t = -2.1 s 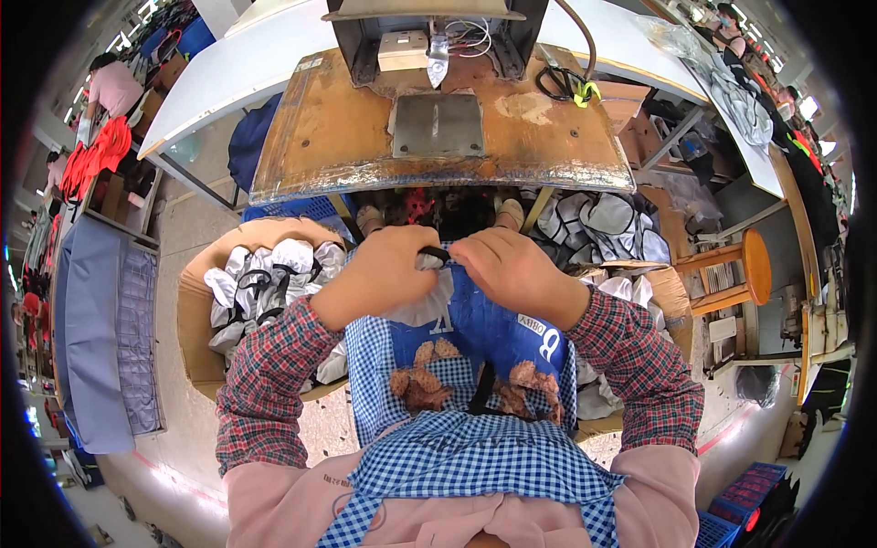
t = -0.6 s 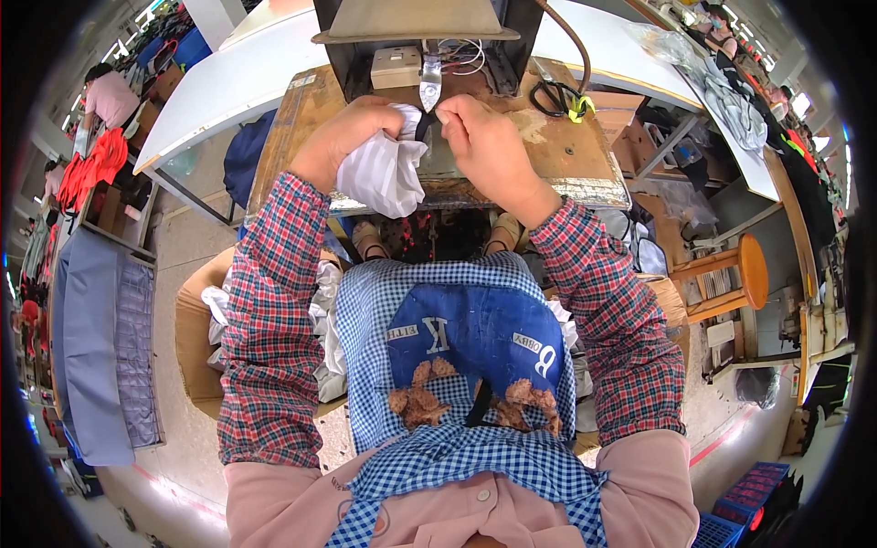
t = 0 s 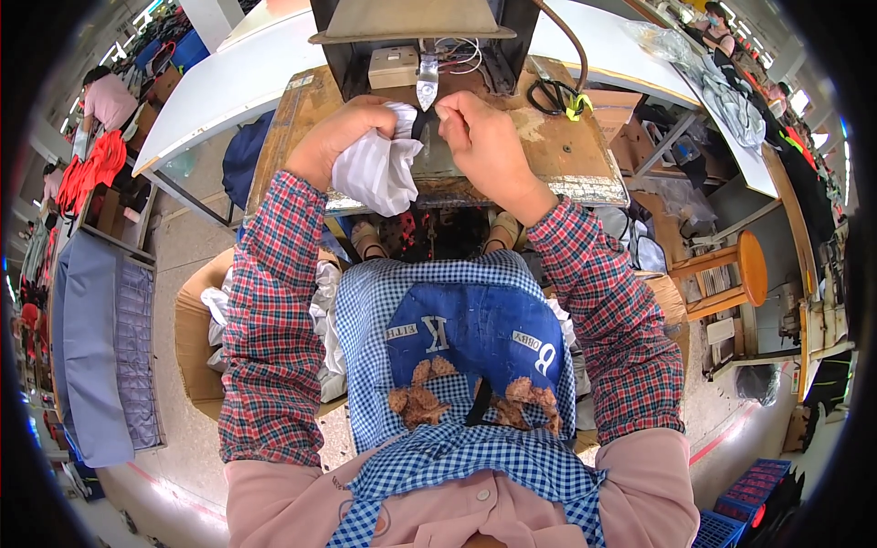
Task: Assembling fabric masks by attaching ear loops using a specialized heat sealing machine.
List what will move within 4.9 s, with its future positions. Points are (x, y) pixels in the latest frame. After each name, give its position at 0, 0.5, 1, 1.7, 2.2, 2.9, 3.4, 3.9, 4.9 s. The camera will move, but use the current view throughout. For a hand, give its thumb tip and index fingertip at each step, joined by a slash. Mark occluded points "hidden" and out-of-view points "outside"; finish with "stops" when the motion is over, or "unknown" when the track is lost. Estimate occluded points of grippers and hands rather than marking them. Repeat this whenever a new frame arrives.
white fabric mask with black elastic trim: (381, 163) (382, 163) (387, 198) (412, 226) (400, 273) (409, 186) (411, 170) (414, 167) (410, 175)
left hand: (393, 128)/(407, 129) (392, 132)/(413, 117) (392, 172)/(418, 154) (398, 212)/(410, 172) (408, 221)/(417, 216) (401, 144)/(407, 142) (403, 127)/(410, 127) (407, 123)/(414, 125) (400, 131)/(408, 133)
right hand: (447, 117)/(447, 115) (453, 115)/(449, 115) (437, 143)/(426, 151) (425, 189)/(420, 199) (440, 202)/(436, 216) (439, 126)/(434, 139) (438, 111)/(434, 120) (439, 109)/(435, 117) (444, 116)/(437, 133)

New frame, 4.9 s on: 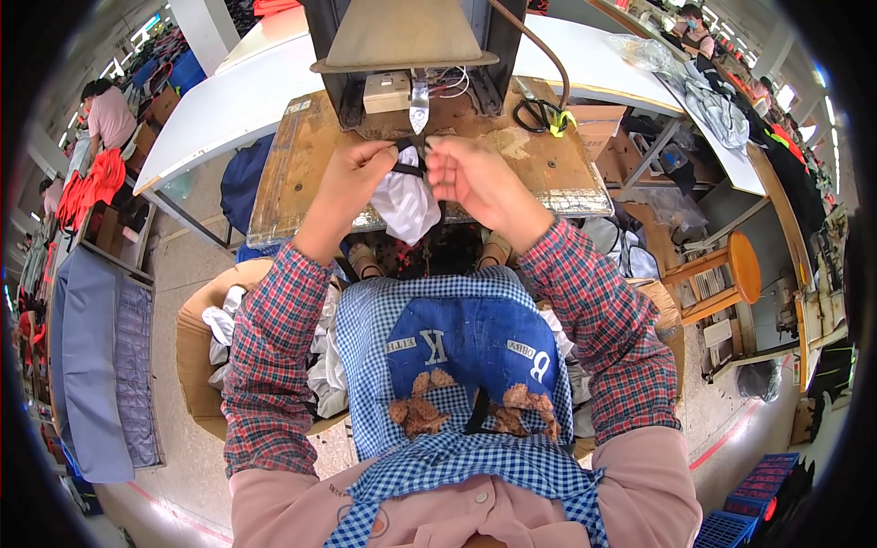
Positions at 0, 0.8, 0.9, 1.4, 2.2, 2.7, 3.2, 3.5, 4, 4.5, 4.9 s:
white fabric mask with black elastic trim: hidden hidden hidden hidden hidden hidden (282, 325) (272, 299) (428, 324) (435, 340) (429, 345)
left hand: (395, 153)/(403, 155) (395, 151)/(403, 155) (395, 146)/(404, 150) (393, 147)/(401, 151) (298, 321)/(292, 320) (297, 337)/(284, 335) (303, 336)/(294, 336) (288, 298)/(284, 304) (414, 314)/(401, 311) (416, 329)/(430, 303) (418, 336)/(421, 312)
right hand: (436, 138)/(430, 155) (429, 147)/(423, 148) (428, 142)/(422, 144) (435, 139)/(426, 141) (641, 318)/(646, 309) (566, 298)/(568, 285) (530, 299)/(532, 285) (521, 300)/(524, 286) (440, 333)/(428, 305) (447, 314)/(432, 305) (464, 307)/(450, 278)

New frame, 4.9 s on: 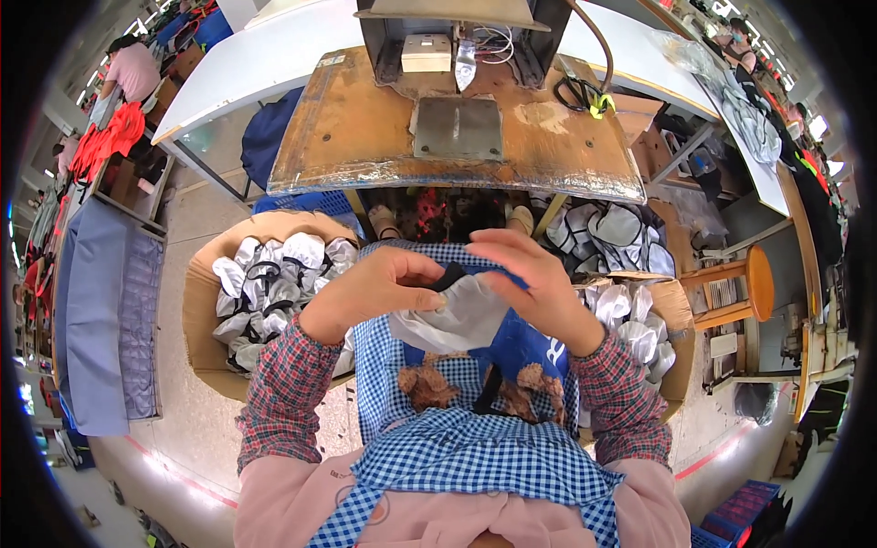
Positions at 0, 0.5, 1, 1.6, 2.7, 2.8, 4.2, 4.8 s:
white fabric mask with black elastic trim: (449, 312) (455, 329) (432, 240) (406, 141) (407, 124) (408, 124) (448, 207) (419, 260)
left hand: (439, 301)/(444, 277) (476, 326)/(461, 293) (439, 213)/(447, 203) (420, 113)/(431, 127) (426, 99)/(447, 100) (426, 98)/(448, 99) (443, 216)/(441, 173) (437, 216)/(443, 208)
right hand: (491, 276)/(479, 243) (467, 289)/(465, 278) (481, 205)/(484, 198) (471, 109)/(471, 113) (477, 88)/(473, 92) (478, 88)/(474, 93) (448, 198)/(447, 208) (471, 195)/(465, 209)

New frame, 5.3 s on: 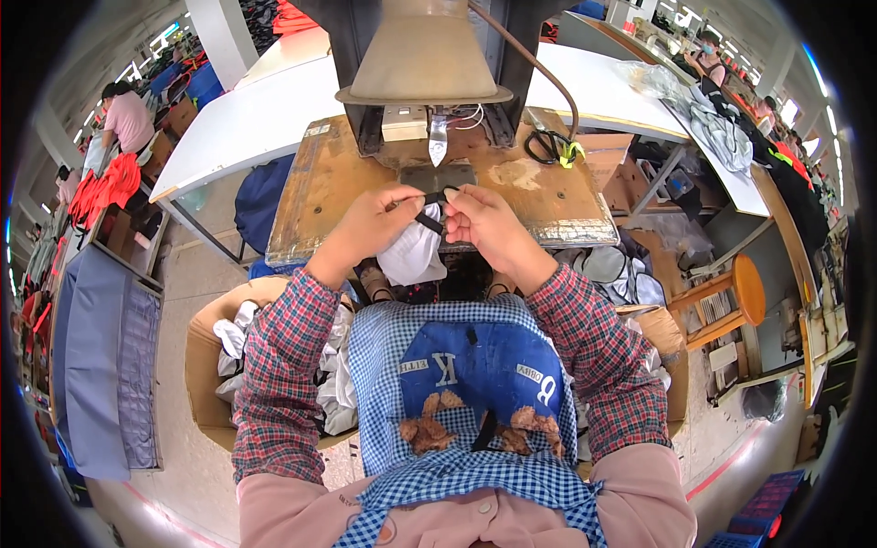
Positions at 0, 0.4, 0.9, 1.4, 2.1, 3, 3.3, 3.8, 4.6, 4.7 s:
white fabric mask with black elastic trim: (414, 244) (418, 223) (421, 218) (422, 218) (423, 217) (412, 243) (412, 235) (411, 225) (431, 271) (465, 294)
left hand: (419, 205)/(421, 203) (419, 179)/(426, 183) (420, 175)/(430, 178) (419, 174)/(430, 179) (419, 174)/(430, 179) (418, 201)/(423, 203) (418, 192)/(423, 195) (416, 177)/(422, 184) (436, 217)/(440, 217) (460, 253)/(461, 246)
right hand: (451, 192)/(449, 208) (449, 166)/(448, 181) (450, 165)/(446, 174) (452, 163)/(446, 175) (452, 163)/(446, 173) (449, 205)/(445, 202) (446, 194)/(440, 193) (444, 180)/(438, 182) (439, 247)/(432, 230) (464, 271)/(454, 256)

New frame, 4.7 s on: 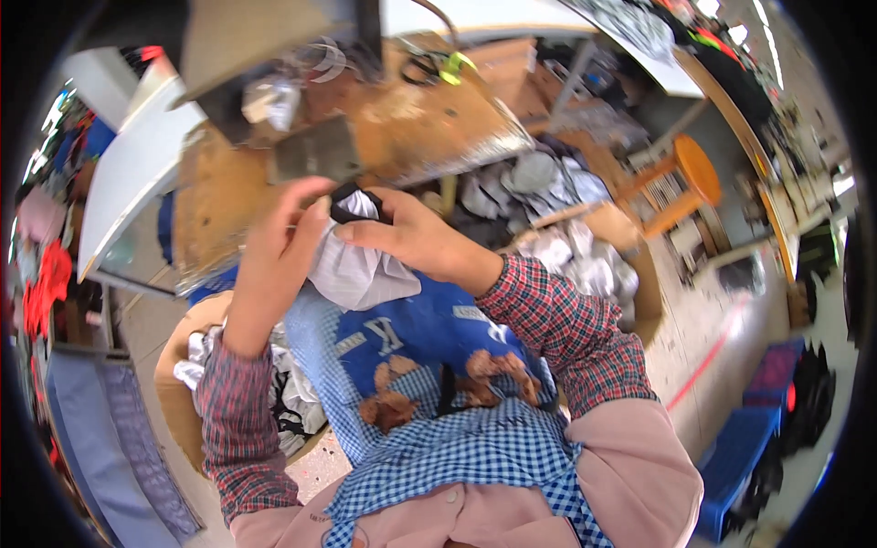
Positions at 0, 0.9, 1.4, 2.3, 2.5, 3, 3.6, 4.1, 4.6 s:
white fabric mask with black elastic trim: (356, 258) (576, 297) hidden hidden hidden hidden hidden hidden hidden
white fabric mask with black elastic trim: hidden hidden hidden (226, 378) (218, 371) (324, 345) (337, 347) (341, 357) (335, 381)
left hand: (333, 216)/(337, 206) (468, 430)/(474, 420) (473, 376)/(471, 372) (247, 390)/(242, 387) (241, 374)/(236, 368) (303, 324)/(305, 301) (315, 327)/(325, 308) (336, 338)/(342, 328) (346, 351)/(351, 333)
right hand: (343, 235)/(334, 219) (545, 322)/(550, 306) (549, 271)/(561, 247) (530, 237)/(530, 229) (489, 235)/(482, 226) (330, 342)/(318, 302) (347, 326)/(335, 313) (352, 304)/(333, 294) (357, 334)/(320, 338)

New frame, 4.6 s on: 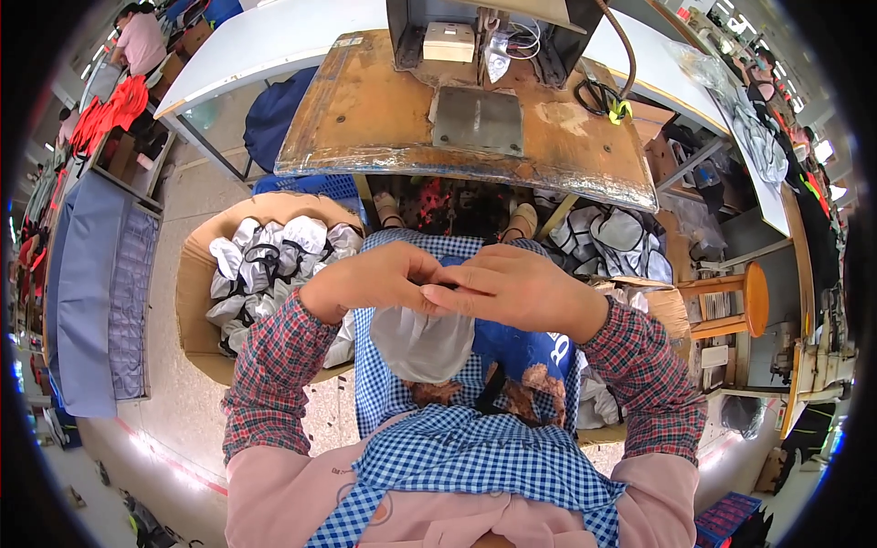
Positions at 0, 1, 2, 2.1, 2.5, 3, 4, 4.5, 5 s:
white fabric mask with black elastic trim: (422, 333) (418, 188) (428, 113) (427, 113) (426, 116) (428, 119) (458, 178) (454, 215) (427, 212)
left hand: (448, 310)/(453, 295) (430, 160)/(451, 156) (439, 101)/(437, 104) (439, 102)/(436, 104) (439, 100)/(441, 101) (445, 102)/(468, 93) (471, 198)/(469, 128) (453, 202)/(461, 188) (458, 170)/(458, 168)
right hand: (470, 299)/(439, 286) (507, 163)/(508, 162) (506, 91)/(505, 93) (507, 91)/(507, 93) (513, 93)/(507, 93) (510, 88)/(507, 93) (484, 163)/(475, 174) (486, 192)/(484, 202) (496, 163)/(494, 179)

